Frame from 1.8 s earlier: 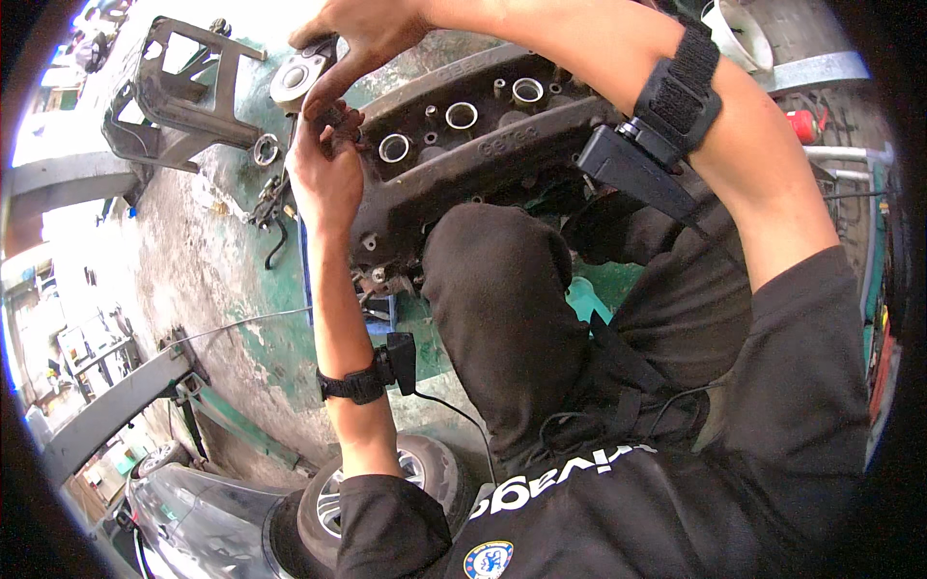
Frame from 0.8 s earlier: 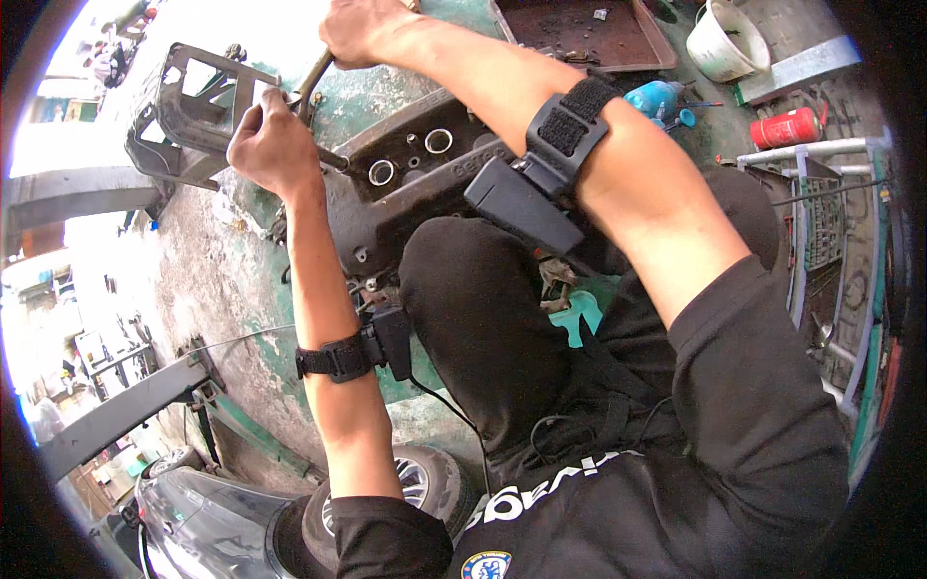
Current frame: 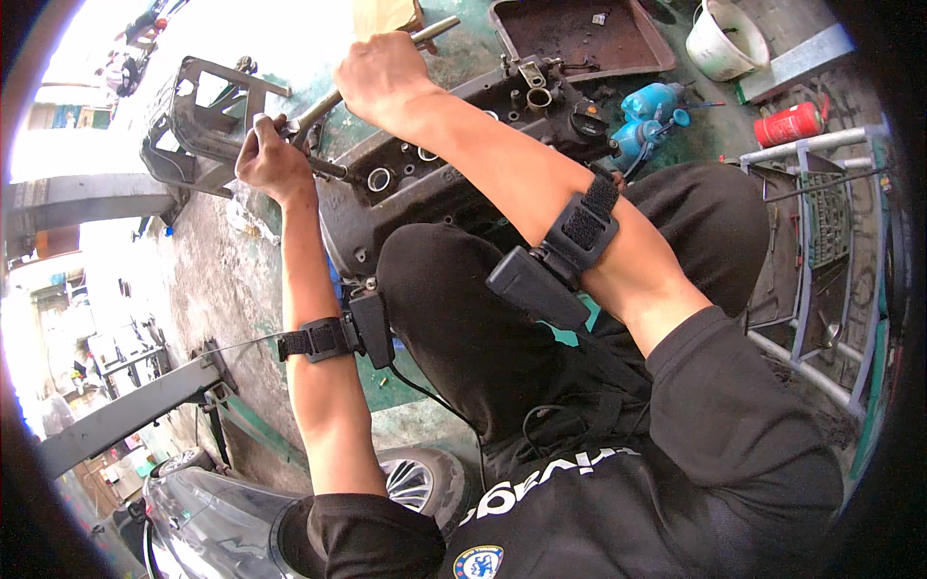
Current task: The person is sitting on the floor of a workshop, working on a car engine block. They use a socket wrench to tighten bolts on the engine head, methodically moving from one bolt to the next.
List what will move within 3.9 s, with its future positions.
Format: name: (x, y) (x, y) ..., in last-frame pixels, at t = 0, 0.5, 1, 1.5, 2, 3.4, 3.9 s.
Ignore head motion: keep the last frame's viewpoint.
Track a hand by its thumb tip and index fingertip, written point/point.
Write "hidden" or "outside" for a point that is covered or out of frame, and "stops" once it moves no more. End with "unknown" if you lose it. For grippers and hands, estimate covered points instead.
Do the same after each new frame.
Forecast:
metal ratchet wrench with extension and socket: (319, 110) (325, 119) (320, 135) (344, 126) (284, 86) (501, 328) (476, 287)
left hand: (258, 119)/(281, 119) (251, 127)/(279, 121) (243, 132)/(280, 120) (265, 152)/(309, 127) (249, 136)/(295, 146) (484, 278)/(470, 276) (467, 289)/(491, 306)
right hand: (357, 84)/(360, 85) (359, 104)/(366, 105) (365, 143)/(372, 138) (397, 132)/(404, 123) (342, 87)/(368, 71) (505, 372)/(511, 341) (467, 315)/(472, 309)

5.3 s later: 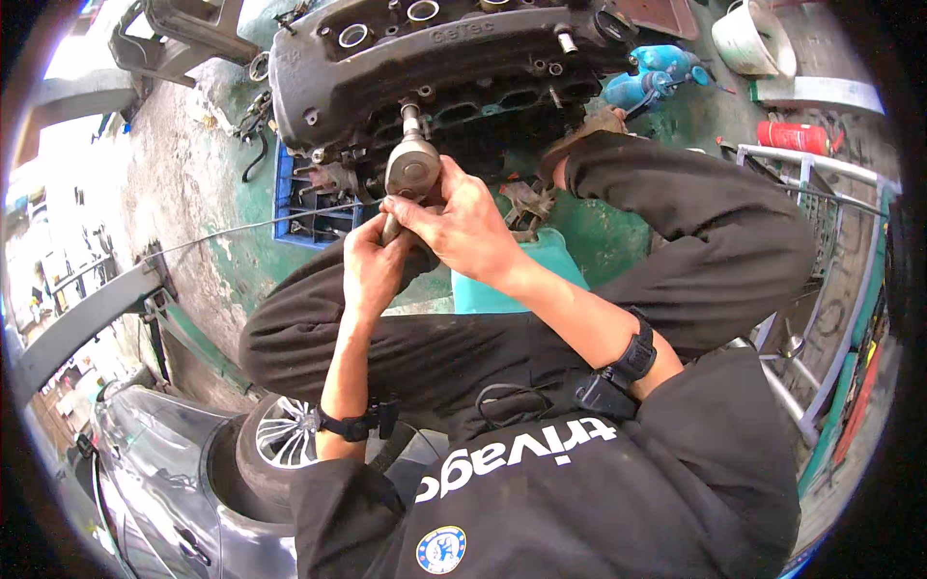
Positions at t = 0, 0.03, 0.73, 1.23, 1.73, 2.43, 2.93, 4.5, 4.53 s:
metal ratchet wrench with extension and socket: (410, 174) (408, 174) (408, 181) (374, 169) (361, 184) (379, 181) (374, 183) (335, 169) (334, 171)
left hand: (413, 228)/(414, 229) (413, 227)/(413, 229) (373, 228)/(363, 224) (320, 140)/(286, 162) (281, 160)/(273, 187) (389, 212)/(374, 229) (294, 176)/(283, 200) (334, 208)/(322, 225) (349, 220)/(335, 240)
right hand: (394, 207)/(410, 185) (394, 209)/(409, 186) (389, 181)/(400, 162) (409, 140)/(399, 134) (389, 137)/(386, 141) (339, 183)/(365, 170) (420, 138)/(411, 133) (360, 108)/(345, 134) (360, 101)/(340, 132)

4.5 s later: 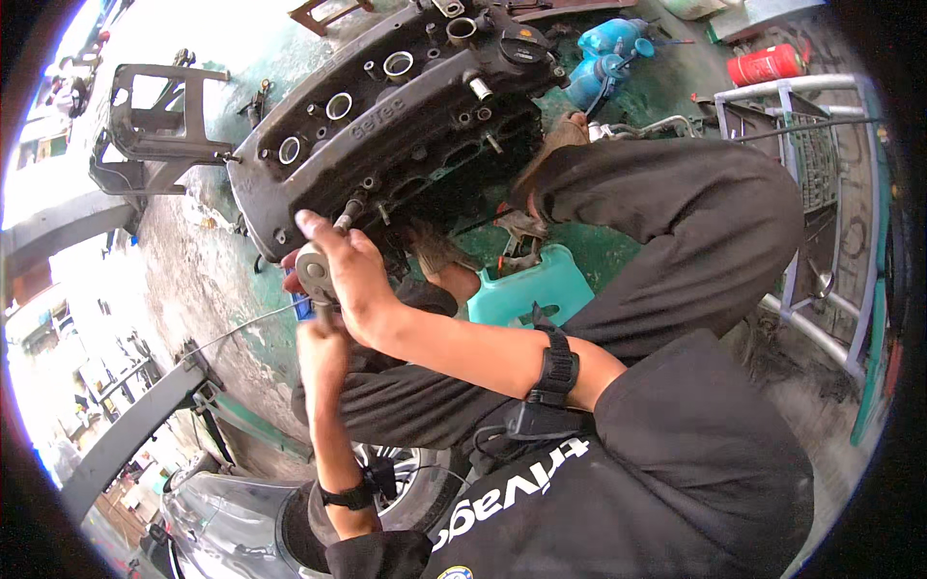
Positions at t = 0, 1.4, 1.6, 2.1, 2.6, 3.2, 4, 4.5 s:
metal ratchet wrench with extension and socket: (314, 278) (362, 271) (341, 308) (328, 287) (372, 295) (355, 283) (347, 295) (353, 281)
left hand: (345, 311)/(339, 329) (371, 307)/(350, 296) (328, 331)/(305, 321) (486, 307)/(476, 308) (323, 326)/(314, 310) (451, 295)/(453, 289) (411, 298)/(414, 291) (333, 294)/(327, 283)
right hand: (307, 223)/(305, 249) (339, 292)/(355, 271) (341, 274)/(343, 281) (332, 312)/(352, 277) (349, 307)/(399, 231) (348, 295)/(347, 255) (341, 303)/(350, 257) (346, 294)/(361, 239)

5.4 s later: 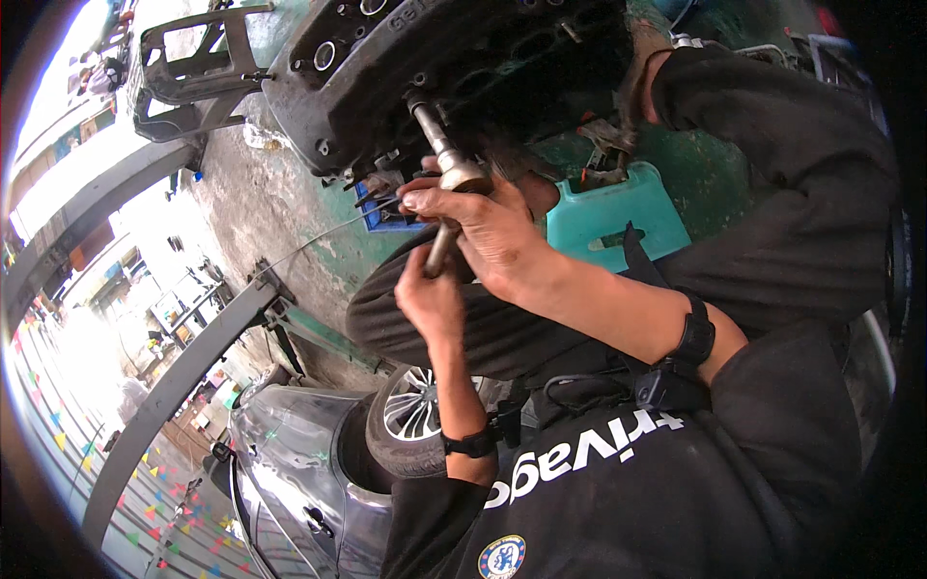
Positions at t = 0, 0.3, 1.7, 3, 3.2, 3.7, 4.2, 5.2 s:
metal ratchet wrench with extension and socket: (459, 185) (399, 178) (508, 151) (613, 259) (617, 260) (620, 262) (601, 280) (408, 217)
left hand: (445, 252)/(437, 245) (477, 222)/(475, 212) (385, 165)/(389, 160) (418, 104)/(404, 96) (416, 103)/(403, 97) (474, 163)/(470, 183) (518, 202)/(526, 205) (390, 132)/(396, 118)
right hand: (420, 199)/(425, 168) (388, 214)/(415, 184) (451, 212)/(446, 200) (585, 284)/(595, 280) (589, 285)/(597, 280) (587, 291)/(592, 282) (584, 308)/(585, 299) (422, 248)/(419, 225)

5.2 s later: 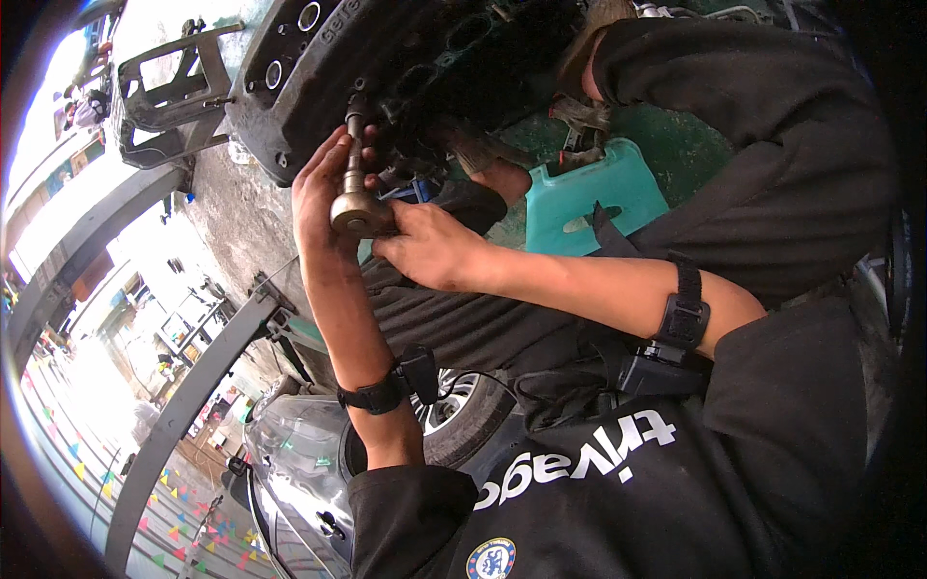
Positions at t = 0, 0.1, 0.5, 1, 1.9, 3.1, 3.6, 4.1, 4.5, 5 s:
metal ratchet wrench with extension and socket: (365, 217) (360, 215) (351, 211) (340, 234) hidden (331, 181) (306, 202) (304, 172) (303, 143) (343, 210)
left hand: (338, 138)/(347, 124) (334, 138)/(342, 124) (320, 144)/(332, 133) (315, 188)/(307, 167) (386, 164)/(369, 149) (352, 155)/(377, 158) (204, 204)/(213, 186) (142, 169)/(139, 137) (156, 69)/(128, 65) (267, 267)/(284, 259)
right hand: (379, 245)/(378, 223) (374, 244)/(373, 222) (343, 241)/(332, 227) (406, 281)/(410, 258) (220, 185)/(200, 171) (384, 141)/(364, 167) (328, 174)/(332, 195) (372, 137)/(338, 186) (357, 113)/(333, 175) (330, 184)/(362, 200)

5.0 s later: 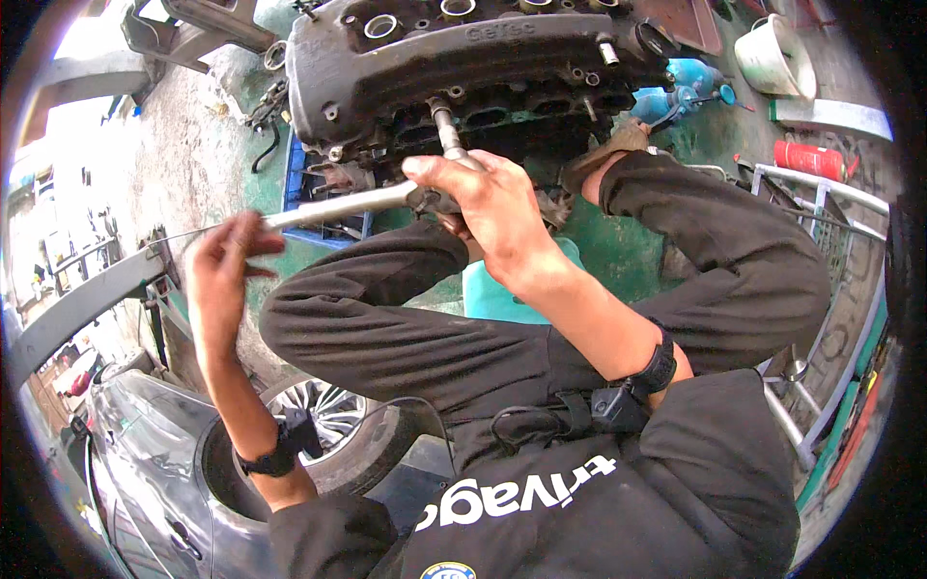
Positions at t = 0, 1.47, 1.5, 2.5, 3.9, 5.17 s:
metal ratchet wrench with extension and socket: (388, 197) (492, 147) (494, 151) (497, 83) (367, 185) (496, 183)
left hand: (248, 216)/(262, 217) (498, 193)/(458, 117) (499, 191)/(463, 118) (471, 148)/(434, 118) (319, 201)/(337, 153) (464, 217)/(464, 155)
right hand: (419, 163)/(435, 197) (539, 169)/(464, 95) (540, 171)/(473, 95) (555, 69)/(588, 26) (413, 183)/(395, 142) (486, 189)/(478, 169)

